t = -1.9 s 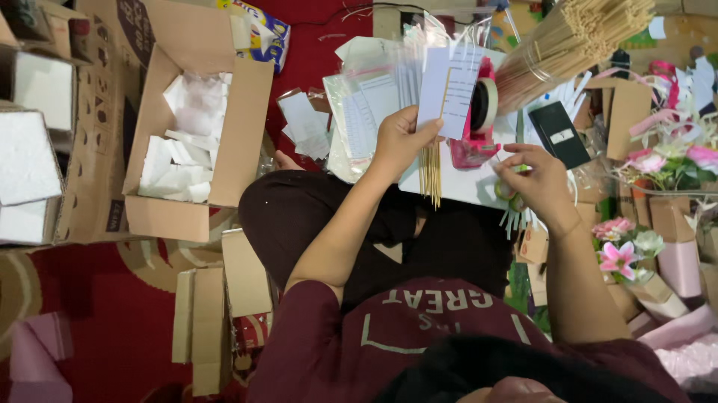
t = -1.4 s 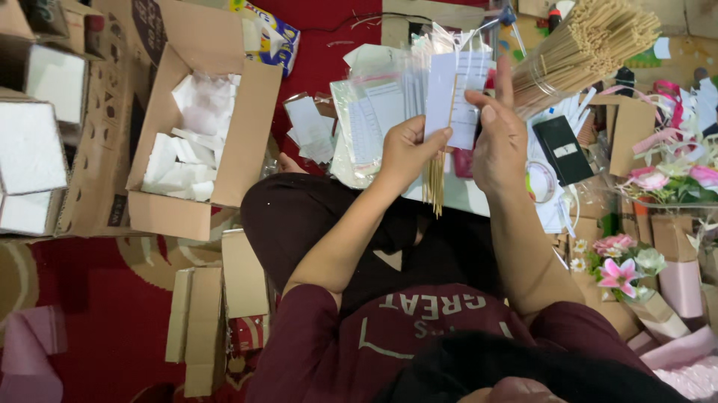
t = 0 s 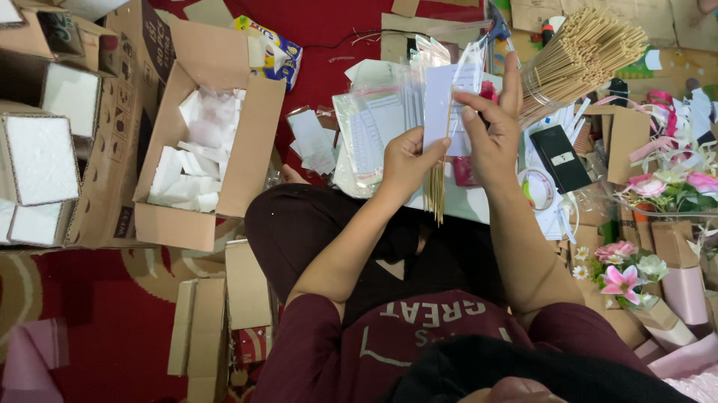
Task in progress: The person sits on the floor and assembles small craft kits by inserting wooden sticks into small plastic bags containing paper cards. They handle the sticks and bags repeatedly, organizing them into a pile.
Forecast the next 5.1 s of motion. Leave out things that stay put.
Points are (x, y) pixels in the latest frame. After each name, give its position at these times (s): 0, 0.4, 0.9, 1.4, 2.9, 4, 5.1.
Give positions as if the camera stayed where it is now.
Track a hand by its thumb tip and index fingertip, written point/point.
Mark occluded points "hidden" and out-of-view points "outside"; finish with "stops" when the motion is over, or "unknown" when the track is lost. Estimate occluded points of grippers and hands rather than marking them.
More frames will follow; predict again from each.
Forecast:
printed card in clear plastic bag: (451, 107) (453, 108) (463, 114) (470, 118) (445, 150) (443, 146) (463, 163)
thin wooden stick: (445, 148) (444, 150) (449, 156) (455, 156) (431, 183) (436, 186) (457, 200)
left hand: (446, 141)/(444, 148) (448, 141)/(426, 162) (451, 145)/(445, 157) (457, 152)/(446, 164) (446, 143)/(439, 146) (440, 138)/(443, 131) (466, 148)/(466, 147)
right hand: (466, 106)/(454, 95) (450, 103)/(457, 101) (453, 114)/(468, 86) (465, 110)/(466, 99) (443, 136)/(449, 136) (496, 129)/(500, 111) (491, 146)/(495, 143)

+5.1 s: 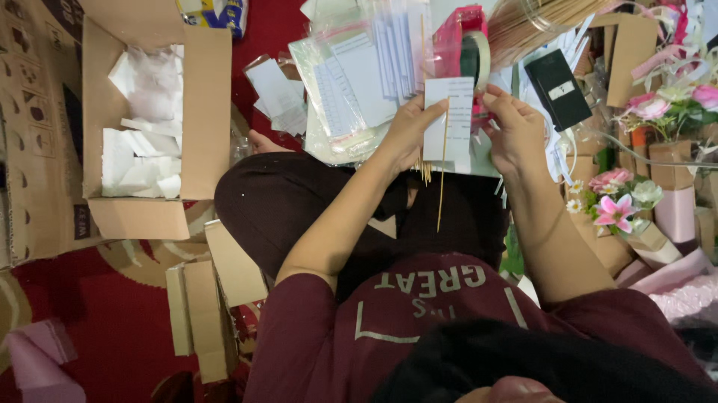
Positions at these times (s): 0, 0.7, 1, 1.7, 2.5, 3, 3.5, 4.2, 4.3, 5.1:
printed card in clear plastic bag: (448, 118) (447, 118) (447, 117) (446, 107) (396, 64) (385, 57) (385, 64) (385, 57) (386, 53) (422, 52)
thin wooden stick: (443, 162) (445, 164) (444, 164) (443, 157) (428, 114) (420, 107) (415, 108) (417, 107) (416, 111) (424, 117)
left hand: (450, 100)/(450, 98) (449, 101)/(450, 97) (447, 101)/(448, 98) (442, 93)/(444, 90) (399, 86)/(399, 67) (387, 83)/(386, 63) (392, 88)/(390, 69) (411, 105)/(387, 74) (410, 107)/(384, 64) (419, 111)/(392, 56)
right hand: (480, 95)/(484, 88) (481, 118)/(488, 102) (481, 120)/(484, 109) (473, 118)/(477, 128) (446, 117)/(452, 111) (449, 124)/(464, 101) (417, 106)/(414, 100) (418, 89)/(410, 87) (418, 86)/(411, 83) (421, 99)/(420, 84)

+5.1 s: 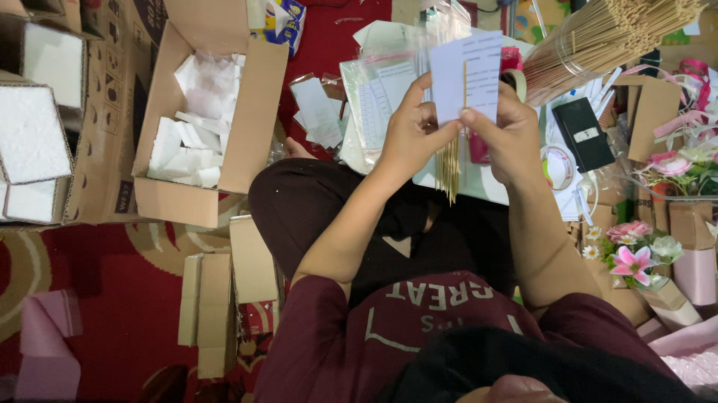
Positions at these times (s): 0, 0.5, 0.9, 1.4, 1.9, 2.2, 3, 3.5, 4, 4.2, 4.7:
printed card in clear plastic bag: (466, 77) (474, 82) (431, 63) (477, 66) (443, 82) stops
thin wooden stick: (464, 129) (470, 134) (446, 128) (473, 131) hidden hidden hidden hidden hidden hidden hidden
plain pale card in clear plastic bag: hidden hidden (387, 104) (387, 104) (387, 104) (395, 105) (397, 100) (405, 72) (393, 50) (418, 58) (406, 61)
left hand: (461, 122)/(442, 74) (470, 127)/(459, 92) (435, 102)/(400, 44) (473, 90)/(495, 31) (418, 80)/(397, 84) (397, 93)/(385, 86) (392, 101)/(376, 81) (382, 77)/(379, 82) (354, 70)/(367, 75) (378, 78)/(388, 73) (399, 86)/(380, 71)
right hand: (465, 111)/(465, 99) (468, 101)/(470, 108) (515, 120)/(514, 105) (576, 152)/(573, 150) (572, 136)/(570, 129) (527, 120)/(532, 121) (625, 31)/(630, 33) unknown

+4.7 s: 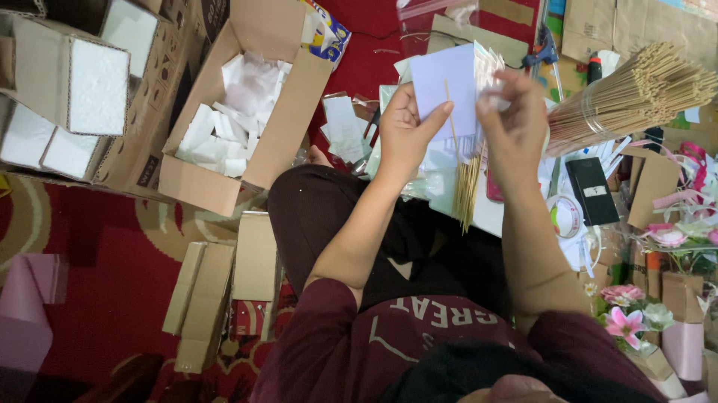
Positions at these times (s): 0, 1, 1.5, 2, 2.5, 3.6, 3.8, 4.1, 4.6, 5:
plain pale card in clear plastic bag: (444, 92) (461, 94) (467, 98) (467, 111) (499, 146) (504, 154) (502, 153) (504, 153) (508, 146) (504, 142)
thin wooden stick: (457, 146) (470, 150) (475, 153) (479, 161) (503, 180) (504, 184) (503, 184) (504, 183) (498, 180) (489, 174)
left hand: (450, 105)/(436, 90) (473, 119)/(461, 104) (480, 131)/(472, 130) (485, 140)/(477, 144) (515, 168)/(507, 163) (514, 168)/(512, 165) (512, 169)/(510, 165) (513, 170)/(511, 165) (507, 168)/(505, 161) (499, 165)/(497, 158)
right hand: (475, 102)/(491, 89) (468, 142)/(469, 142) (471, 141)/(473, 143) (476, 152)/(476, 152) (543, 171)/(541, 176) (536, 171)/(538, 177) (535, 181)/(537, 179) (524, 186)/(529, 182) (526, 187)/(526, 198) (525, 190)/(526, 198)

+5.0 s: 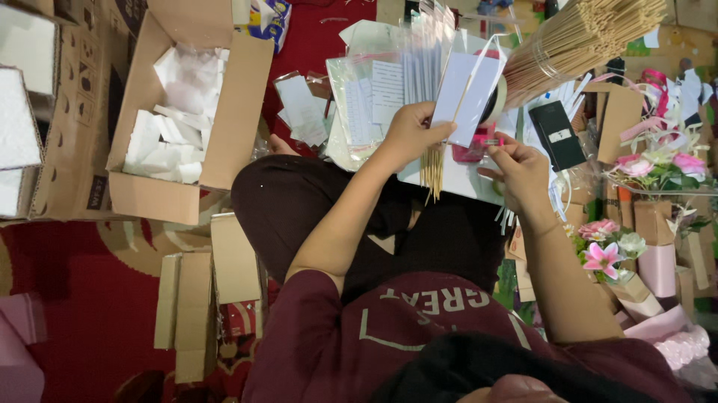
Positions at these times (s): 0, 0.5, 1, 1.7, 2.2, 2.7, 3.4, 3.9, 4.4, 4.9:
plain pale card in clear plastic bag: (464, 98) (450, 85) (438, 76) (439, 79) (440, 77) (441, 79) (456, 90) (458, 91) (423, 65) (469, 105)
thin wooden stick: (448, 137) (443, 130) (438, 127) (441, 132) (439, 129) (440, 132) (444, 136) (446, 139) (439, 114) (461, 148)
left hand: (456, 126)/(453, 119) (447, 116)/(443, 108) (440, 110)/(440, 103) (440, 113)/(441, 108) (438, 113)/(434, 107) (442, 114)/(431, 125) (447, 121)/(433, 134) (450, 126)/(442, 129) (439, 99)/(435, 96) (470, 128)/(471, 121)
right hand: (488, 147)/(490, 155) (487, 155)/(490, 152) (490, 96)/(486, 92) (458, 71)/(444, 68) (438, 75)/(446, 57) (446, 80)/(495, 28) (456, 77)/(456, 71) (453, 84)/(459, 79) (484, 104)/(492, 90) (489, 128)/(490, 133)

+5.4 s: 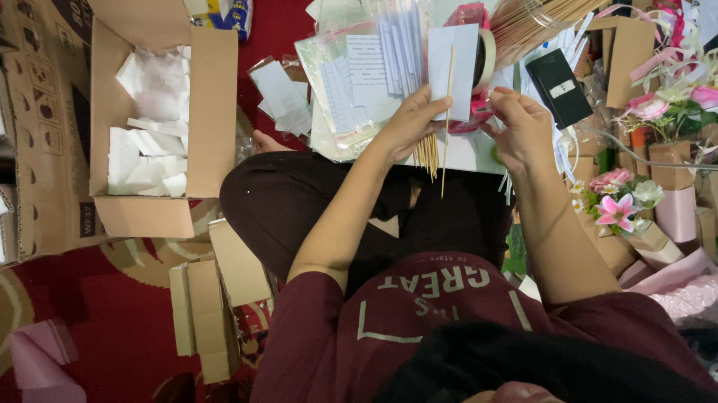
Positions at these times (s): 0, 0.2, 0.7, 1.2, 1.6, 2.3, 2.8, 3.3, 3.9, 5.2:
plain pale card in clear plastic bag: (452, 73) (452, 73) (451, 72) (425, 51) (372, 30) (389, 40) (390, 36) (407, 44) (443, 53) (406, 59)
thin wooden stick: (448, 122) (448, 122) (448, 120) (439, 106) (399, 76) (424, 95) (425, 92) (425, 102) (433, 109) (418, 107)
left hand: (454, 100)/(459, 89) (455, 101)/(461, 88) (451, 100)/(459, 90) (435, 83)/(433, 80) (393, 63)/(385, 74) (388, 68)/(389, 98) (415, 85)/(421, 71) (421, 92)/(421, 72) (440, 99)/(428, 94) (406, 78)/(388, 61)
right hand: (487, 95)/(492, 93) (487, 105)/(492, 99) (484, 115)/(487, 116) (482, 120)/(486, 126) (500, 102)/(494, 99) (459, 74)/(422, 74) (447, 76)/(417, 71) (439, 83)/(459, 36) (437, 83)/(446, 88) (416, 130)/(417, 123)

